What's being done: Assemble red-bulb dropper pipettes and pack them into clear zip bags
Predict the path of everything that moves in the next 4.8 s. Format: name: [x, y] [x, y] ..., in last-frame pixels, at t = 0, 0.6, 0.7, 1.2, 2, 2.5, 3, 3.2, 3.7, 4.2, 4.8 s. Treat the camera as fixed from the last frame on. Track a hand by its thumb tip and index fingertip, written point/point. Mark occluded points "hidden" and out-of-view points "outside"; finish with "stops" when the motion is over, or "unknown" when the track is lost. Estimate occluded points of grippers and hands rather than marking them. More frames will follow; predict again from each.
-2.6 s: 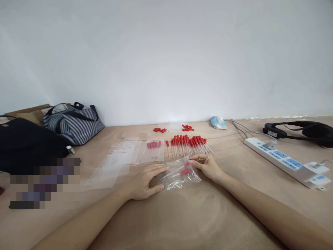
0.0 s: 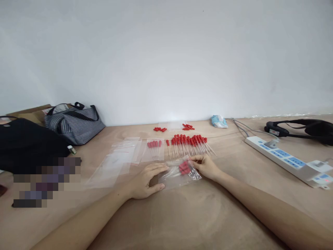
clear zip bag: [180, 174] [179, 175] [180, 174] [179, 175] [179, 174] [177, 174] [177, 173] [177, 173] [178, 176] [171, 177] [179, 174]
red-bulb dropper pipette: hidden [204, 145] [201, 144] [204, 142] [197, 166] [186, 173] [180, 175] [179, 174] [178, 178] stops
red-bulb dropper pipette: [168, 147] [168, 147] [168, 147] [168, 147] [168, 147] [168, 147] [168, 147] [168, 147] [168, 147] [166, 146] [208, 155]
right hand: [188, 163]/[186, 166] [198, 138]/[199, 138] [195, 137]/[197, 136] [206, 131]/[207, 131] [204, 155]/[206, 157] [195, 169]/[196, 167] [190, 174]/[191, 169] [188, 173]/[192, 171] [182, 150]/[181, 151] [166, 147]/[165, 141] [208, 152]/[214, 141]

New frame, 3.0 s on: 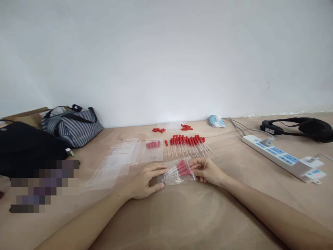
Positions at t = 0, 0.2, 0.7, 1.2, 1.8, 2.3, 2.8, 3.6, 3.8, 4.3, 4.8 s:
clear zip bag: [176, 173] [176, 173] [177, 175] [170, 177] [178, 173] stops
red-bulb dropper pipette: [167, 148] [167, 148] [167, 148] [165, 147] [206, 155] [203, 158] [202, 162] [180, 172] [177, 173] hidden hidden
right hand: [189, 173]/[190, 168] [187, 172]/[191, 171] [181, 150]/[179, 151] [165, 148]/[164, 142] [206, 151]/[212, 141] [202, 154]/[208, 149] [200, 158]/[208, 154] [192, 174]/[191, 165] [191, 173]/[194, 164] [188, 172]/[192, 163] [191, 167]/[192, 162]

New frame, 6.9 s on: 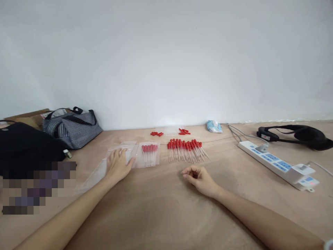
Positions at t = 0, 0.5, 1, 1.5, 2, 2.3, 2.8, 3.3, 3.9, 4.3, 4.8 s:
clear zip bag: [99, 177] [105, 169] [168, 179] [168, 178] [166, 179] [168, 178] stops
red-bulb dropper pipette: hidden hidden hidden hidden hidden hidden hidden [192, 150] [191, 149] [197, 161] [176, 175]
left hand: [133, 157]/[125, 150] [105, 168]/[104, 165] [168, 188]/[175, 175] [170, 191]/[174, 175] [170, 191]/[174, 175] [167, 183]/[172, 172] [161, 190]/[168, 174] [161, 190]/[167, 176] [161, 190]/[167, 175] [161, 190]/[166, 172] [161, 190]/[165, 172]
right hand: [183, 176]/[183, 176] [183, 177]/[182, 177] [189, 177]/[185, 178] [191, 177]/[186, 179] [189, 202]/[177, 184] [189, 205]/[176, 186] [189, 178]/[186, 176] [187, 143]/[187, 142] [190, 138]/[190, 140] [205, 147]/[206, 151] [188, 170]/[190, 170]

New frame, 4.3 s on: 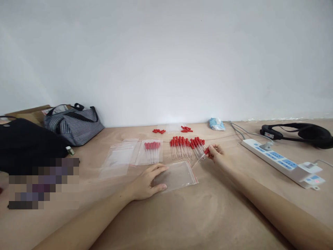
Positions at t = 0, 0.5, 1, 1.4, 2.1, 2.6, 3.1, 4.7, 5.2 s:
red-bulb dropper pipette: [201, 158] [181, 172] [176, 175] stops
red-bulb dropper pipette: hidden hidden hidden [202, 148] [206, 144] [197, 159] [179, 171] [175, 173] [175, 173]
red-bulb dropper pipette: hidden hidden hidden hidden hidden hidden hidden [203, 143] [203, 157]
left hand: [165, 187]/[169, 169] [165, 187]/[169, 169] [165, 186]/[169, 170] [163, 185]/[166, 178] [162, 187]/[168, 177] [163, 187]/[169, 172] [163, 187]/[170, 170] [163, 188]/[170, 174] [164, 188]/[170, 174]
right hand: [209, 145]/[210, 148] [192, 168]/[194, 167] [185, 172]/[186, 171] [198, 141]/[197, 140] [209, 132]/[208, 135] [205, 148]/[206, 153] [188, 163]/[191, 164] [199, 133]/[200, 135] [212, 145]/[212, 147]

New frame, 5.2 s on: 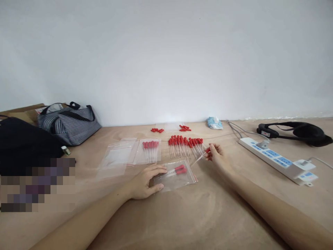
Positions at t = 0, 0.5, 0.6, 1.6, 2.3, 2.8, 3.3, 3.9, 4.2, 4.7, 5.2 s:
red-bulb dropper pipette: [201, 156] [196, 159] [195, 161] [172, 170] [172, 170] [172, 170] [172, 170] [172, 170] [172, 170] hidden hidden
red-bulb dropper pipette: hidden hidden hidden hidden [206, 144] [202, 156] [200, 159] [198, 161] [198, 162] [178, 175] [175, 176]
right hand: [210, 144]/[210, 147] [203, 148]/[204, 152] [203, 149]/[204, 153] [197, 153]/[196, 153] [204, 143]/[206, 134] [201, 153]/[207, 143] [199, 155]/[204, 149] [199, 157]/[203, 156] [200, 157]/[205, 158] [190, 173]/[189, 166] [190, 167]/[190, 166]

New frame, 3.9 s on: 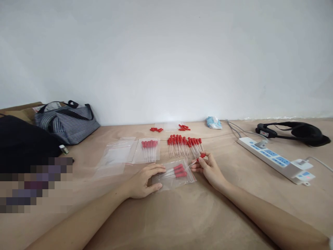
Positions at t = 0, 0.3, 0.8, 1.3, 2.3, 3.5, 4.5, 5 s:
red-bulb dropper pipette: [196, 160] [196, 161] [176, 174] [174, 175] hidden hidden hidden hidden
red-bulb dropper pipette: hidden hidden hidden hidden [200, 141] [184, 161] [170, 168] hidden
right hand: [198, 156]/[202, 155] [198, 157]/[203, 157] [188, 173]/[188, 165] [188, 167]/[188, 165] [204, 128]/[202, 131] [194, 156]/[196, 156] [180, 158]/[181, 166] [180, 168]/[185, 167]

